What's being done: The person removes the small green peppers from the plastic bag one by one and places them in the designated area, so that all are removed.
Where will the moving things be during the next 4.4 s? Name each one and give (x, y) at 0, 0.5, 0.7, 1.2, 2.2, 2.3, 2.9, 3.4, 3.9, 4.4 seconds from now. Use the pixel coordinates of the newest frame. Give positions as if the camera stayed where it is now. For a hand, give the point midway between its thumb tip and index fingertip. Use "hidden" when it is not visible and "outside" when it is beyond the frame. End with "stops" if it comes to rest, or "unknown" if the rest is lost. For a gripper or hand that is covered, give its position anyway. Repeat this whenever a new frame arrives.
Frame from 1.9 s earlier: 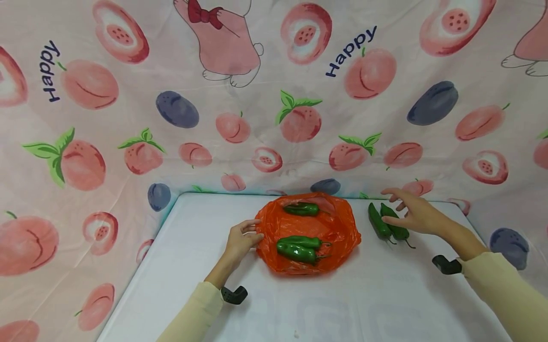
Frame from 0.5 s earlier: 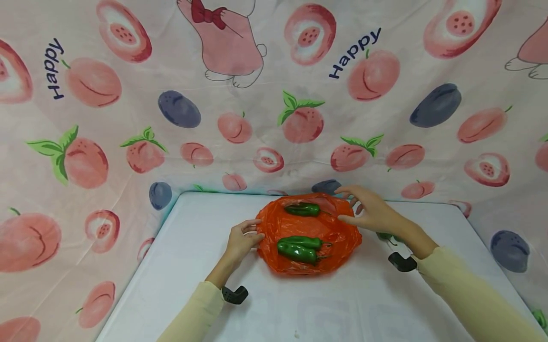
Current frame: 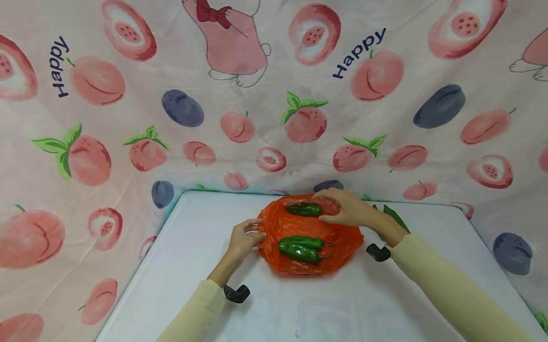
small green pepper: (305, 209) (305, 209) (305, 209) (303, 210) (301, 212) (300, 213) (300, 216) (299, 216) (299, 219) (300, 221)
right hand: (318, 210) (305, 214) (304, 215) (303, 215) (301, 215) (300, 216) (301, 218) (301, 219) (300, 222) (303, 225)

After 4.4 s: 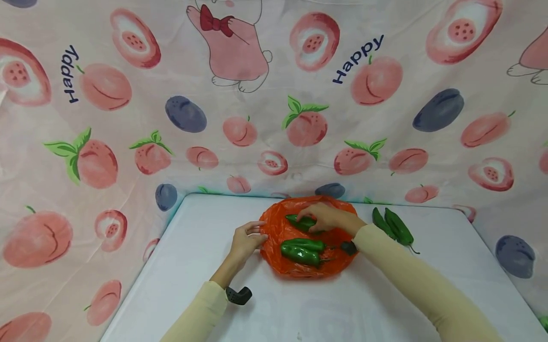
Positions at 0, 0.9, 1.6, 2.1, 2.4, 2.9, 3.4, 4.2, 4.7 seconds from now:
small green pepper: (301, 223) (304, 215) (304, 203) (318, 198) (334, 194) (352, 195) (374, 199) (402, 205) (415, 216)
right hand: (304, 227) (308, 220) (308, 209) (321, 204) (336, 201) (355, 201) (374, 204) (402, 210) (413, 217)

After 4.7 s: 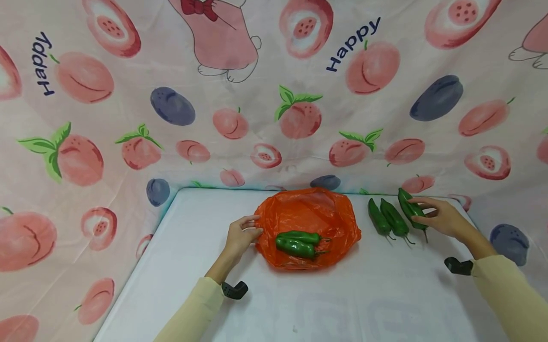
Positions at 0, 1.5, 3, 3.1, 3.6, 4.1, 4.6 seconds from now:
right hand: (409, 209) (409, 218) (414, 218) (415, 218) (414, 207) (411, 196) (397, 191)

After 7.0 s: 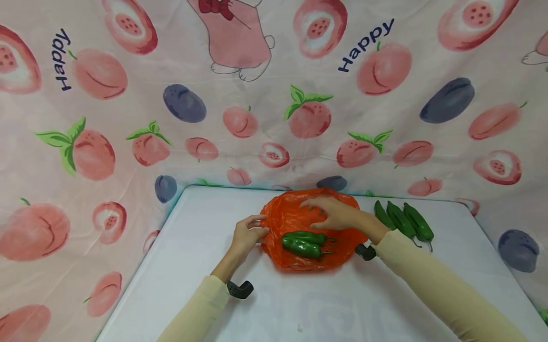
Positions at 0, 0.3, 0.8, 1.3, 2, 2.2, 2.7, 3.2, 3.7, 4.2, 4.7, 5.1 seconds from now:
small green pepper: (307, 237) (307, 237) (307, 237) (302, 235) (302, 234) (302, 234) (303, 234) (303, 226) (304, 220) (307, 218) (316, 211) (329, 210)
right hand: (306, 218) (304, 222) (302, 232) (302, 236) (303, 237) (303, 237) (304, 235) (304, 228) (306, 222) (307, 219) (317, 212) (330, 211)

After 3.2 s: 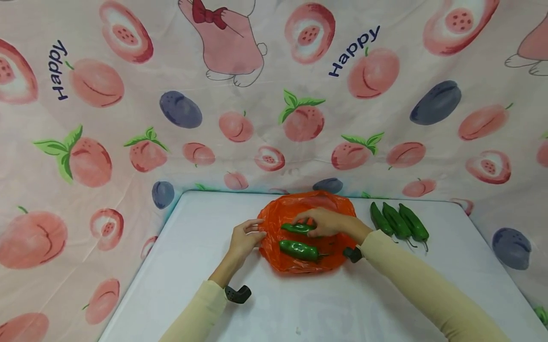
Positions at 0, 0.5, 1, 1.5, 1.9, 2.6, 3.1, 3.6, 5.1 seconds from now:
small green pepper: (300, 229) (301, 223) (304, 220) (312, 213) (325, 211) (360, 216) (381, 231) (391, 246) (397, 260)
right hand: (301, 231) (302, 225) (303, 221) (312, 214) (325, 213) (361, 219) (379, 231) (390, 242) (396, 254)

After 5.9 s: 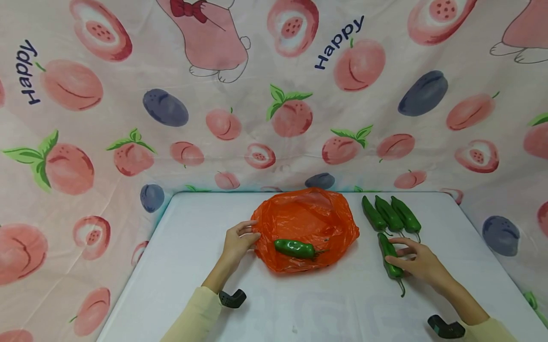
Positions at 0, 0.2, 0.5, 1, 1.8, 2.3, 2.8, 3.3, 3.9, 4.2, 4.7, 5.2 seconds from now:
right hand: (387, 249) (387, 249) (388, 249) (392, 248) (388, 241) (381, 230) (371, 224) (355, 220) (330, 219) (320, 219) (307, 223) (296, 228)

